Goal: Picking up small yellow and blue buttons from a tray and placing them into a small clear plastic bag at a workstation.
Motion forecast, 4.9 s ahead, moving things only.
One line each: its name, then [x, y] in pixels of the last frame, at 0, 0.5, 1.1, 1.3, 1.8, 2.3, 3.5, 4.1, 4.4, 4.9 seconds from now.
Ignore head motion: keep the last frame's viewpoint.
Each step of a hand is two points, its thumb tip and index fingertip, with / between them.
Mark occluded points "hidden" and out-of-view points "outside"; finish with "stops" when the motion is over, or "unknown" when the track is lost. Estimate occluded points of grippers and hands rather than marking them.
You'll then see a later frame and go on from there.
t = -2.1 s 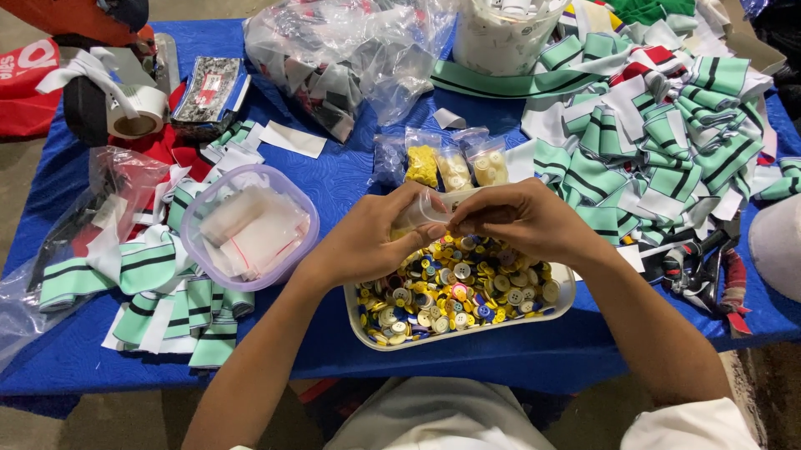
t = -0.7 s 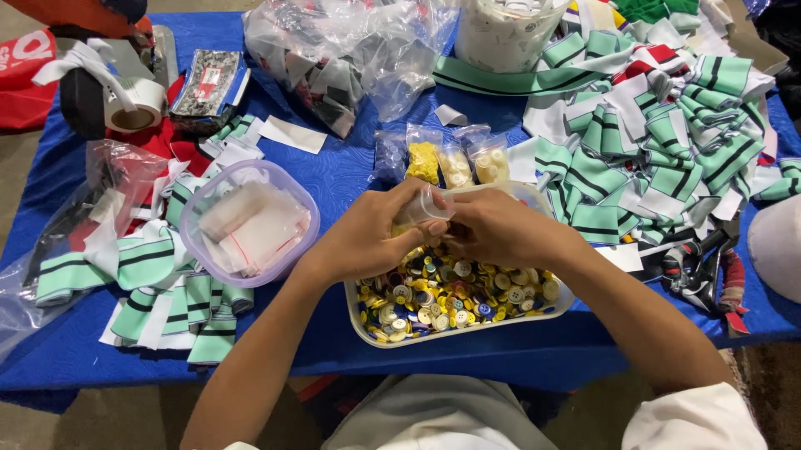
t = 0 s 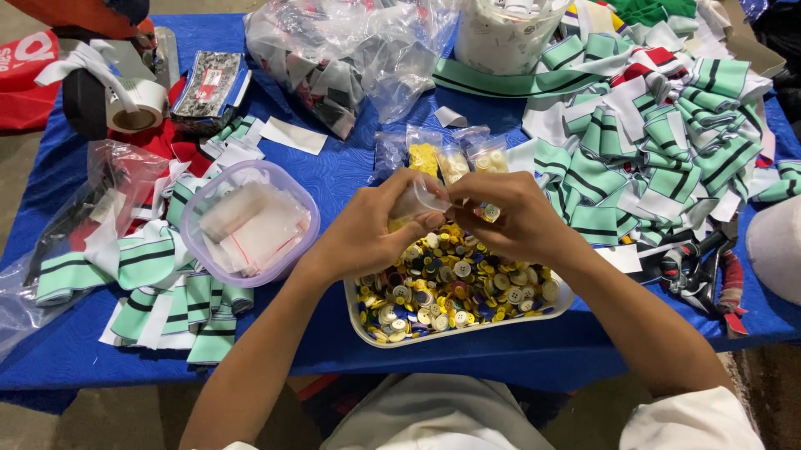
small clear zip bag with yellow buttons: [418, 202] [425, 218] [419, 199] [416, 197] [418, 200] [419, 201] [420, 201] [419, 200] [422, 201] [426, 211]
left hand: [444, 223]/[444, 196] [443, 242]/[443, 218] [440, 221]/[435, 199] [437, 217]/[433, 196] [441, 220]/[434, 200] [441, 219]/[434, 201] [442, 220]/[435, 202] [441, 218]/[435, 200] [443, 222]/[434, 204] [447, 230]/[438, 212]
right hand: [455, 211]/[430, 201] [454, 206]/[439, 202] [450, 226]/[433, 225] [437, 264]/[416, 238] [458, 217]/[429, 209] [466, 217]/[431, 208] [464, 226]/[433, 220] [465, 204]/[445, 190] [467, 194]/[453, 177] [457, 198]/[446, 185]

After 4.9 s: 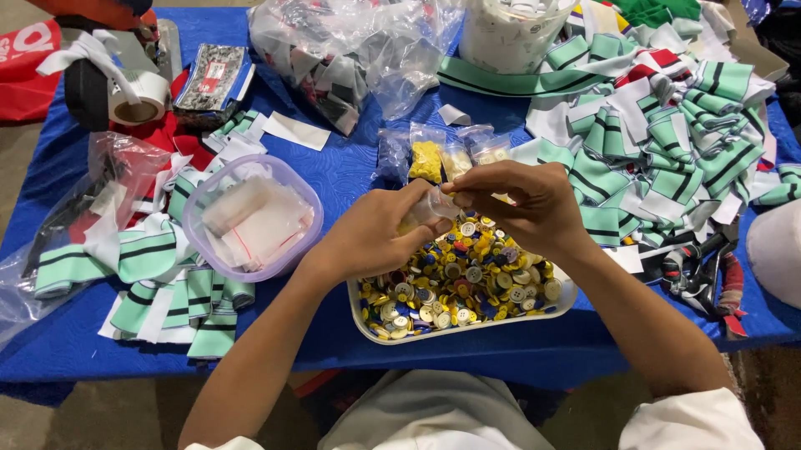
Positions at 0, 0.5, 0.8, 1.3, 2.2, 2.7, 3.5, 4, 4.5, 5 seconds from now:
left hand: [450, 228]/[442, 210] [449, 228]/[443, 212] [449, 226]/[443, 209] [448, 224]/[446, 207] [448, 224]/[444, 208] [448, 224]/[446, 206] [447, 226]/[444, 209] [447, 225]/[442, 208] [447, 224]/[443, 209] [446, 244]/[446, 223]
right hand: [461, 196]/[451, 183] [467, 190]/[459, 179] [473, 170]/[457, 173] [471, 208]/[444, 204] [463, 238]/[444, 235] [463, 220]/[441, 223] [463, 228]/[438, 225] [456, 261]/[438, 262] [471, 220]/[463, 207] [459, 221]/[445, 217]

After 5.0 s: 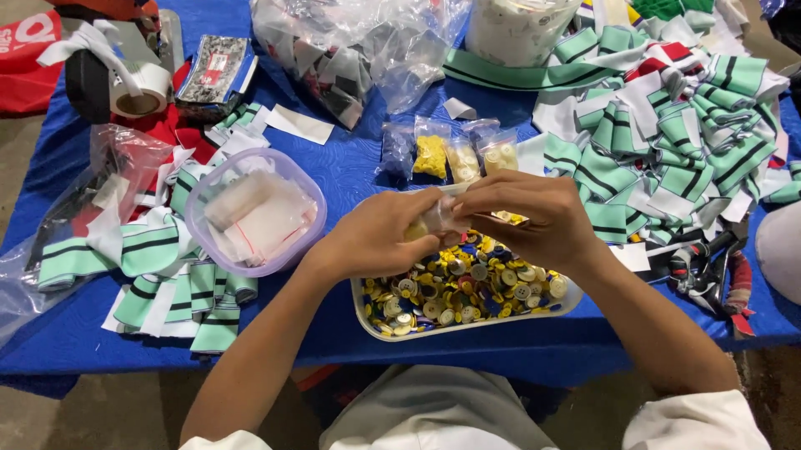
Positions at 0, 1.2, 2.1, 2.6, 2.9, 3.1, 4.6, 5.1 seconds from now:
small clear zip bag with yellow buttons: [437, 217] [429, 184] [417, 173] [425, 186] [429, 198] [435, 209] [423, 190] [423, 190]
left hand: [450, 241]/[451, 219] [445, 219]/[451, 150] [434, 195]/[428, 138] [444, 207]/[441, 150] [451, 219]/[448, 183] [453, 229]/[448, 203] [447, 207]/[440, 181] [446, 207]/[440, 182]
right hand: [464, 218]/[451, 214] [449, 275]/[431, 261] [450, 262]/[437, 256] [455, 231]/[440, 227] [478, 188]/[464, 176] [467, 204]/[454, 200] [468, 213]/[442, 209] [464, 216]/[442, 200]

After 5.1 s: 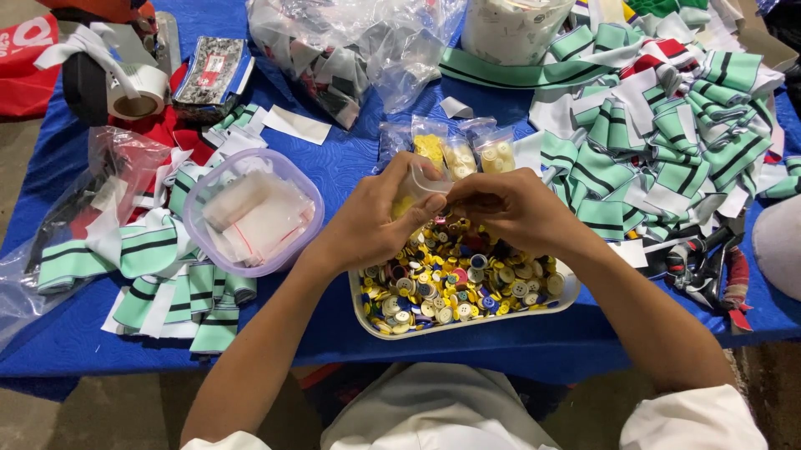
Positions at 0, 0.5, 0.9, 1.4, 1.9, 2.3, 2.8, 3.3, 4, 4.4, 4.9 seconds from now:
small clear zip bag with yellow buttons: [421, 186] [420, 185] [420, 187] [421, 185] [421, 185] [424, 189] [425, 191] [436, 210] [425, 185] [439, 178] [428, 179]
left hand: [444, 203]/[437, 178] [443, 205]/[438, 179] [445, 204]/[439, 178] [446, 207]/[439, 182] [444, 207]/[440, 182] [447, 210]/[441, 184] [448, 212]/[444, 187] [447, 237]/[442, 212] [447, 219]/[443, 170] [440, 218]/[439, 176] [444, 211]/[437, 161]
right hand: [462, 212]/[440, 196] [471, 205]/[445, 190] [465, 212]/[432, 200] [459, 220]/[450, 215] [460, 223]/[448, 214] [463, 212]/[439, 207] [463, 202]/[442, 196] [469, 202]/[456, 205] [476, 198]/[459, 187] [462, 234]/[455, 224] [461, 213]/[446, 208]

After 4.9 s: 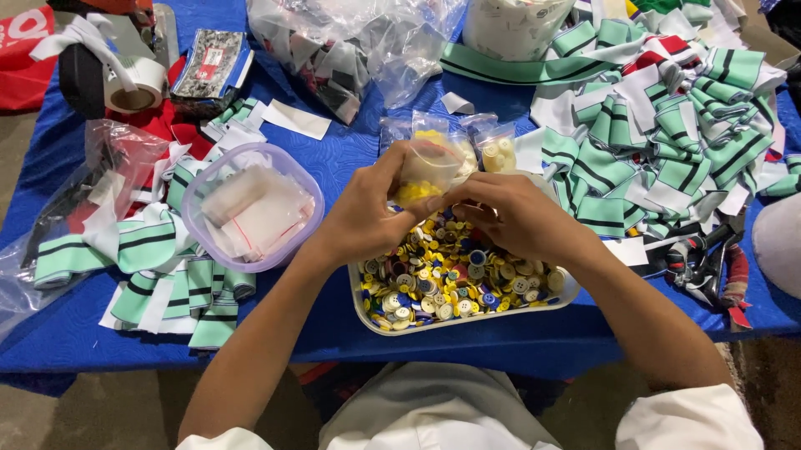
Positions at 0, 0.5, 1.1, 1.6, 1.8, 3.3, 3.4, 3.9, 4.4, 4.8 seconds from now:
small clear zip bag with yellow buttons: [428, 174] [428, 190] [420, 180] [432, 181] [430, 177] [425, 196] [424, 184] [423, 181] [421, 191] [419, 190]
left hand: [444, 206]/[437, 156] [448, 208]/[447, 177] [442, 200]/[442, 166] [440, 208]/[438, 154] [439, 204]/[441, 156] [448, 216]/[440, 194] [445, 206]/[437, 182] [439, 201]/[433, 159] [441, 207]/[443, 171] [440, 202]/[440, 168]
right hand: [461, 208]/[446, 203] [475, 182]/[463, 174] [472, 198]/[455, 191] [467, 226]/[452, 220] [467, 210]/[453, 209] [536, 375]/[585, 381] [505, 258]/[489, 252] [440, 251]/[425, 228] [464, 218]/[444, 217] [462, 220]/[435, 218]

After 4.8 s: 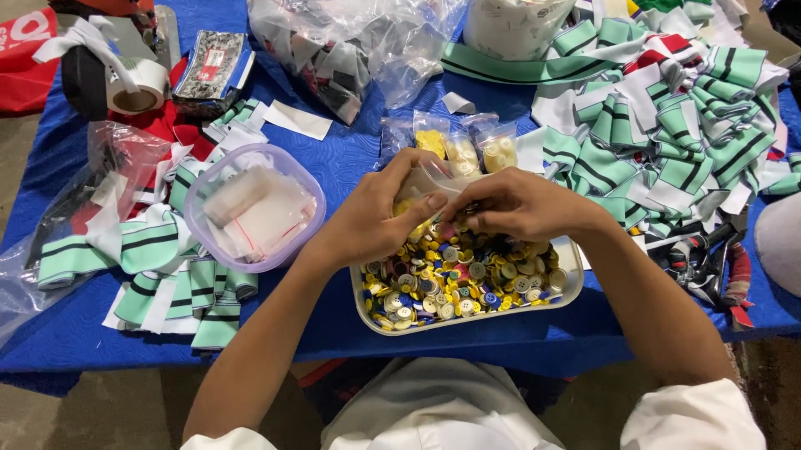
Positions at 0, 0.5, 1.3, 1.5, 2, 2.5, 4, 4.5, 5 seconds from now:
small clear zip bag with yellow buttons: [424, 191] [426, 191] [426, 192] [427, 193] [431, 196] [436, 211] [428, 178] stops
left hand: [445, 203]/[445, 169] [448, 203]/[444, 174] [448, 204]/[447, 175] [447, 205]/[446, 176] [451, 211]/[447, 190] [456, 228]/[455, 204] [443, 205]/[445, 151] stops
right hand: [466, 220]/[440, 219] [466, 216]/[444, 212] [468, 206]/[444, 207] [471, 212]/[454, 212] [476, 201]/[460, 205] [468, 207]/[454, 199] [473, 202]/[448, 198] [469, 217]/[446, 211] [473, 222]/[450, 219]

